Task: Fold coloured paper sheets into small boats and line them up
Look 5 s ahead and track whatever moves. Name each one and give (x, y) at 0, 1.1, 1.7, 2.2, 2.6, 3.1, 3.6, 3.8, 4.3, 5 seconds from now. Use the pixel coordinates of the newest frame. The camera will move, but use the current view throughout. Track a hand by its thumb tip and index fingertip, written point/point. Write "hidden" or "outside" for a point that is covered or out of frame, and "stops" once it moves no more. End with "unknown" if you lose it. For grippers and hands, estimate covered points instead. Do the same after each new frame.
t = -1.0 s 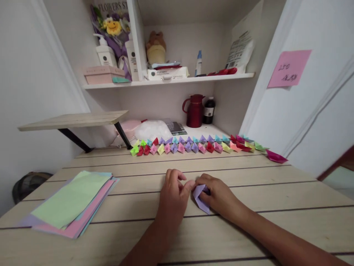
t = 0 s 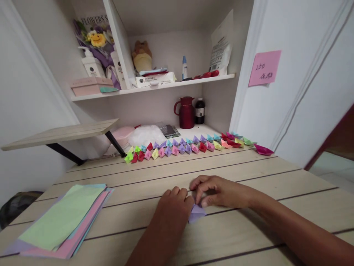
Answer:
folded lavender paper: (196, 213) (200, 227) (201, 229) (197, 218) (200, 221) (198, 221) (206, 246) outside outside outside
left hand: (186, 205)/(190, 207) (199, 236)/(187, 211) (201, 236)/(187, 212) (197, 222)/(184, 206) (201, 223)/(184, 206) (184, 205)/(187, 188) outside/(215, 248) outside outside outside
right hand: (204, 210)/(200, 207) (198, 206)/(198, 209) (204, 215)/(195, 212) (193, 199)/(192, 206) (193, 205)/(190, 205) (194, 210)/(189, 200) (199, 229)/(192, 219) (225, 264)/(207, 251) outside outside

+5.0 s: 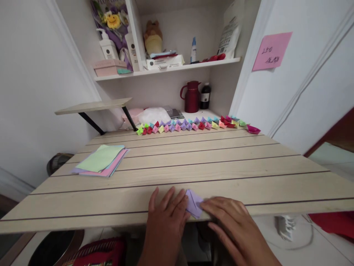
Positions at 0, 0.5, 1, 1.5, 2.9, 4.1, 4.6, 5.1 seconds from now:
left hand: (186, 212)/(193, 200) (192, 216)/(193, 203) (188, 210)/(193, 203) (187, 208)/(193, 204) (188, 210)/(192, 209) (188, 204)/(190, 205) (186, 203)/(190, 207) (182, 202)/(187, 205)
right hand: (215, 225)/(201, 204) (206, 212)/(195, 201) (204, 212)/(197, 205) (203, 206)/(197, 205) (202, 207)/(197, 209) (201, 206)/(194, 205) (204, 204)/(200, 198) (201, 197)/(204, 199)

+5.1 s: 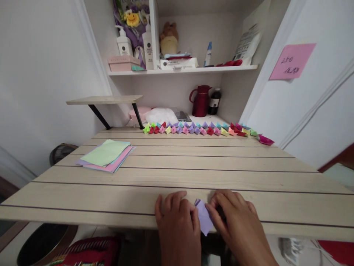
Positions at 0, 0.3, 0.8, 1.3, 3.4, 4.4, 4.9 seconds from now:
left hand: (188, 208)/(195, 212) (188, 208)/(192, 200) (195, 225)/(206, 208) (188, 228)/(201, 210) (194, 207)/(195, 211) (189, 227)/(195, 216) (203, 231)/(206, 221)
right hand: (209, 205)/(213, 208) (209, 206)/(208, 202) (212, 206)/(199, 200) (215, 237)/(199, 213) unknown

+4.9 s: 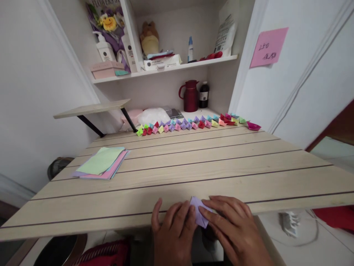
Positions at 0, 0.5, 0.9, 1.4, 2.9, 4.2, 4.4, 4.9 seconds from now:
folded lavender paper: (200, 211) (197, 206) (197, 206) (197, 206) (197, 202) (211, 202) (194, 155) (178, 146)
left hand: (196, 222)/(199, 212) (192, 208)/(196, 212) (188, 204)/(191, 208) (187, 202)/(191, 201) (180, 232)/(193, 209) (167, 216)/(181, 216) (173, 166)/(175, 160) (170, 140)/(179, 145)
right hand: (215, 222)/(200, 208) (207, 206)/(204, 209) (199, 200)/(204, 206) (198, 199)/(206, 204) (208, 240)/(195, 213) (213, 204)/(213, 197) (195, 157)/(196, 148) (177, 144)/(182, 147)

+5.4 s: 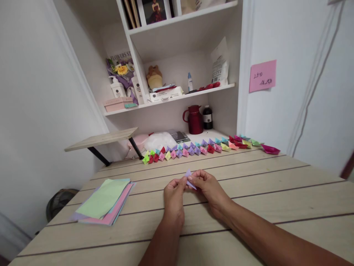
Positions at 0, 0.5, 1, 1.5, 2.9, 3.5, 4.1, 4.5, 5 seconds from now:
folded lavender paper: (190, 180) (182, 178) (187, 183) (189, 182) (189, 185) (189, 209) (187, 213) (190, 183) (191, 183)
left hand: (187, 179)/(186, 184) (178, 175)/(180, 180) (184, 178)/(187, 181) (186, 178)/(190, 176) (184, 180)/(184, 180) (170, 177)/(170, 180) (178, 179)/(179, 182) (181, 178)/(186, 183) (186, 180)/(188, 186)
right hand: (188, 176)/(194, 181) (193, 170)/(187, 170) (191, 179)/(182, 178) (189, 184)/(183, 177) (194, 185)/(185, 178) (195, 191)/(189, 184) (194, 211)/(181, 212) (192, 184)/(193, 186) (194, 185)/(191, 179)

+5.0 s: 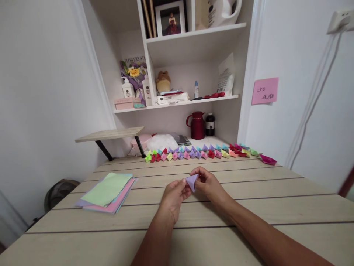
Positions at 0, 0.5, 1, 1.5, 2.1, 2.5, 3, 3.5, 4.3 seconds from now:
folded lavender paper: (192, 182) (194, 185) (193, 184) (190, 186) (184, 181) (184, 181) (186, 182) (187, 183) (186, 179)
left hand: (188, 178)/(188, 184) (187, 177)/(193, 184) (191, 182)/(194, 183) (186, 176)/(192, 182) (180, 174)/(184, 178) (181, 175)/(184, 179) (185, 176)/(187, 182) (188, 176)/(189, 181) (186, 176)/(186, 179)
right hand: (194, 183)/(192, 177) (198, 184)/(190, 183) (199, 184)/(195, 183) (196, 185)/(190, 188) (194, 173)/(192, 184) (193, 173)/(189, 185) (186, 185)/(191, 191) (186, 185)/(193, 190) (187, 180)/(191, 189)

